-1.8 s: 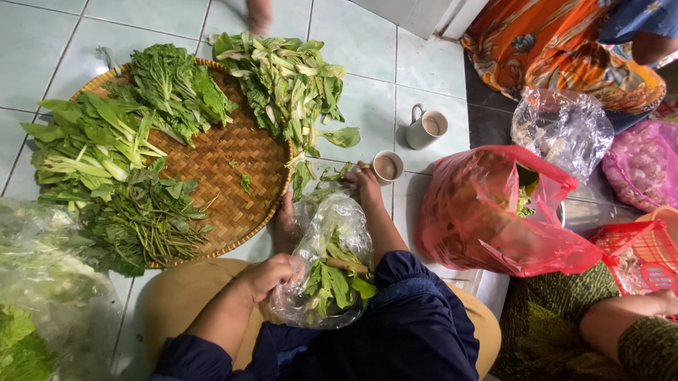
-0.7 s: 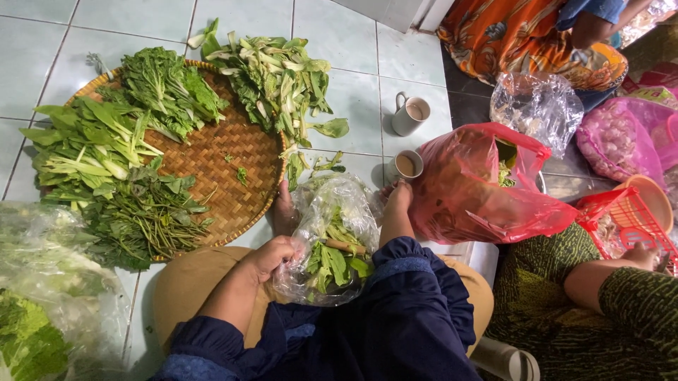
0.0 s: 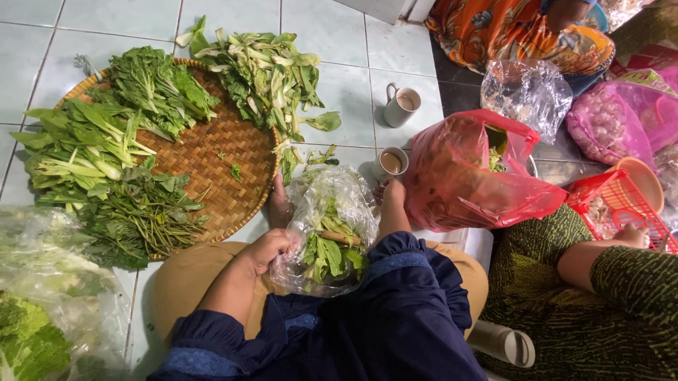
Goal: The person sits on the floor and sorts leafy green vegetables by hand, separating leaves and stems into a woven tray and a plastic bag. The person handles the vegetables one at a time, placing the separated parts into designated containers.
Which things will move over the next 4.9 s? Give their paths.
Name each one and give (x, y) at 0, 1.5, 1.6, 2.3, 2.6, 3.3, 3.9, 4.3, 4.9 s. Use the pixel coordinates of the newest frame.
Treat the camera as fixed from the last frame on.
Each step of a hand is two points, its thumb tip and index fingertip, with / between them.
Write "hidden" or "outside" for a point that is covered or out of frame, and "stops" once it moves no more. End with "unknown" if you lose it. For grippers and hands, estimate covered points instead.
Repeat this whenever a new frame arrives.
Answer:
clear plastic bag of vegetable scraps: (326, 233) (329, 223) (335, 221) (329, 214) stops
small wooden-handled knife: (337, 237) hidden hidden (362, 208) (365, 206) (370, 206) (366, 207) (341, 218) (339, 214)
broad green leaf with pale stalk: (321, 122) (321, 122) (321, 122) (321, 122) (321, 122) (332, 114) (341, 148) (335, 181) (331, 179)
left hand: (286, 254)/(296, 251) (329, 239)/(332, 233) (330, 219)/(349, 212) (282, 127)/(285, 122) (300, 130)/(297, 120) (313, 125)/(310, 126) (338, 180)/(336, 174) (331, 217)/(327, 199) (329, 213)/(326, 201)
right hand: (386, 180)/(383, 183) (353, 212)/(352, 219) (362, 208)/(365, 215) (361, 212)/(357, 215) (364, 206)/(363, 208) (370, 199)/(360, 198) (373, 210)/(362, 194) (350, 223)/(344, 188) (342, 217)/(332, 185)

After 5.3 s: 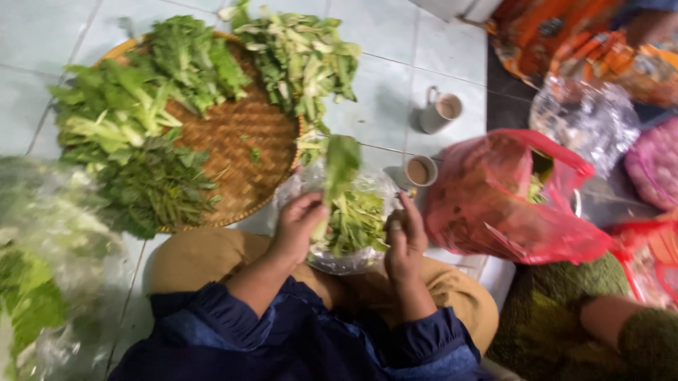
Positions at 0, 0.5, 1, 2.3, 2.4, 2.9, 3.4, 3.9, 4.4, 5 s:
small wooden-handled knife: (400, 207) (430, 203) (455, 199) (348, 218) (349, 216) (347, 222) (364, 216) hidden hidden (371, 221)
broad green leaf with pale stalk: (338, 175) (329, 173) (320, 181) (315, 180) (319, 177) (338, 189) (344, 212) (346, 205) (351, 211) (341, 221)
left hand: (327, 208)/(327, 195) (323, 208)/(323, 199) (326, 211)/(323, 204) (320, 208)/(329, 204) (326, 209)/(334, 201) (330, 215)/(334, 204) (337, 230)/(345, 225) (341, 231)/(343, 210) (344, 234)/(348, 217) (321, 236)/(337, 217)
right hand: (397, 222)/(406, 193) (362, 236)/(363, 213) (442, 197)/(451, 184) (354, 229)/(343, 213) (356, 228)/(344, 210) (348, 232)/(344, 201) (364, 222)/(368, 193) (368, 226)/(371, 197) (377, 224)/(379, 193) (376, 227)/(365, 203)

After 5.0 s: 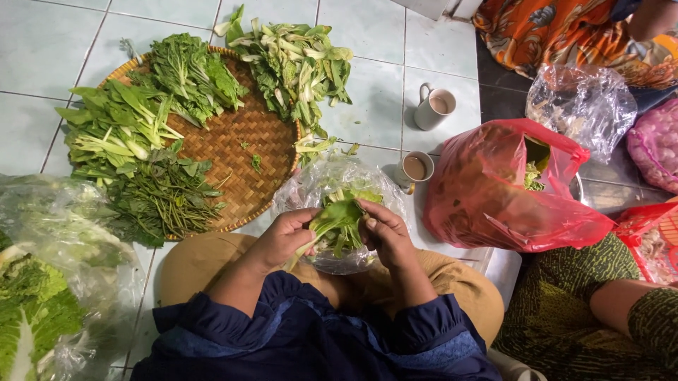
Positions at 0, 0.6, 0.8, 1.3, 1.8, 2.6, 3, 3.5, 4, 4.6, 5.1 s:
small wooden-handled knife: (366, 217) (360, 215) (358, 214) (356, 215) (339, 221) (351, 213) (357, 211) (370, 208) (353, 221) (332, 229) (325, 227)
broad green leaf with pale stalk: (337, 219) (322, 198) (292, 182) (325, 239) (325, 232) (331, 245) (327, 251) (323, 235) (315, 244) (315, 225) (314, 223)
left hand: (318, 234)/(332, 215) (320, 224)/(324, 216) (310, 202)/(307, 197) (310, 219)/(338, 220) (326, 219)/(321, 191) (333, 235)/(338, 209) (333, 234)/(343, 212) (332, 226)/(331, 221) (320, 224)/(334, 209) (312, 206)/(304, 202) (309, 204)/(303, 204)
right hand: (371, 223)/(359, 200) (389, 213)/(380, 188) (361, 217)/(352, 209) (364, 218)/(360, 217) (344, 230)/(339, 208) (354, 216)/(357, 192) (361, 216)/(355, 199) (370, 207)/(364, 193) (347, 232)/(351, 219) (337, 235)/(329, 216) (332, 233)/(325, 219)

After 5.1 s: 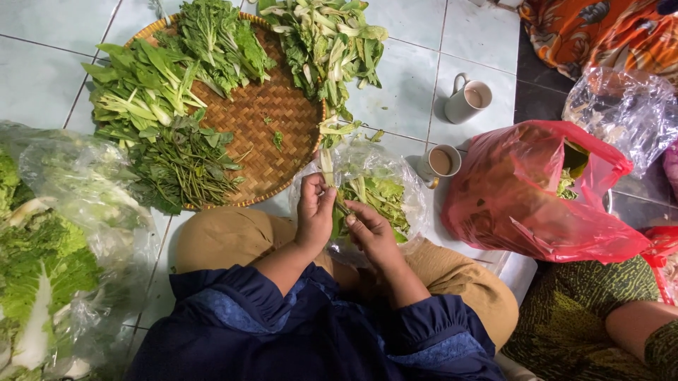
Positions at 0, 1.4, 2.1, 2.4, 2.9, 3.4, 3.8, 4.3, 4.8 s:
small wooden-handled knife: (344, 212) (355, 206) (365, 203) (380, 202) (371, 211) (371, 209) (369, 215) (369, 212) (377, 212)
broad green leaf with pale stalk: (335, 206) (336, 225) (341, 227) (344, 235) (280, 160) (171, 45) (151, 68) stops
left hand: (331, 186)/(325, 185) (342, 200)/(342, 203) (352, 207)/(353, 209) (357, 215)/(358, 215) (255, 144)/(256, 144) (173, 57)/(171, 47) (256, 111)/(254, 101) (326, 104)/(342, 77) (316, 88)/(320, 95)
right hand: (351, 218)/(345, 203) (358, 212)/(358, 192) (370, 211)/(362, 192) (380, 204)/(381, 189) (368, 223)/(373, 209) (367, 220)/(372, 206) (363, 218)/(385, 226) (367, 219)/(370, 209) (372, 217)/(376, 206)

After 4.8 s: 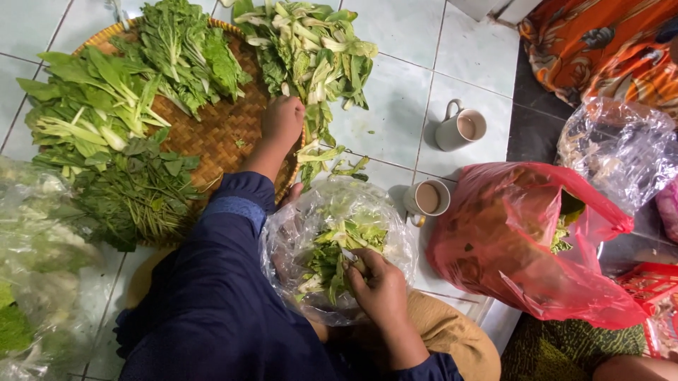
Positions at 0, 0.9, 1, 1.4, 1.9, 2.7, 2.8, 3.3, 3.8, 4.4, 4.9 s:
small wooden-handled knife: (355, 261) (364, 258) (367, 263) (369, 264) (375, 262) (400, 253) (401, 253) (384, 258) (380, 256) (361, 267) (354, 269)
small crinkled green leaf: (298, 97) (310, 203) (321, 236) (337, 260) (342, 251) (349, 245) (350, 245) (313, 231) (217, 162) (230, 171) (221, 163)
left hand: (294, 109)/(300, 117) (309, 210)/(322, 195) (317, 238)/(328, 231) (325, 257)/(335, 269) (327, 254)/(327, 255) (327, 253)/(330, 240) (326, 256)/(331, 239) (301, 238)/(301, 225) (204, 172)/(201, 161) (218, 183)/(210, 167) (210, 177)/(199, 159)
right hand: (350, 268)/(354, 254) (355, 259)/(357, 249) (357, 262)/(359, 250) (351, 262)/(358, 255) (365, 256)/(365, 266) (374, 256)/(377, 253) (376, 256)/(378, 253) (366, 261)/(361, 256) (361, 261)/(358, 257) (345, 264)/(345, 263) (341, 272)/(340, 260)

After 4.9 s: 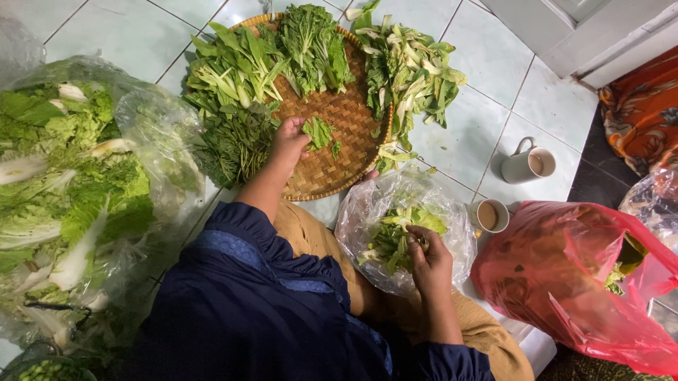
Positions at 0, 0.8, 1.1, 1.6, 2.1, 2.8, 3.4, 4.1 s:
small wooden-handled knife: (417, 240) (417, 249) (431, 251) (443, 255) (442, 242) stops
small crinkled green leaf: (317, 132) (341, 59) (341, 59) (341, 59) hidden hidden hidden hidden
wilted leafy stalk: hidden hidden hidden (379, 70) (397, 60) (430, 217) stops
left hand: (309, 139)/(304, 123) (377, 93)/(379, 82) (405, 85)/(401, 49) (383, 70)/(387, 65) (401, 52)/(406, 38) (377, 129)/(384, 117) (381, 122)/(382, 125) (399, 156)/(410, 147)
right hand: (406, 240)/(406, 231) (408, 247)/(406, 238) (422, 247)/(418, 238) (433, 251)/(429, 242) (433, 244)/(430, 237) (427, 251)/(429, 238) (434, 246)/(434, 236) (431, 246)/(433, 238)

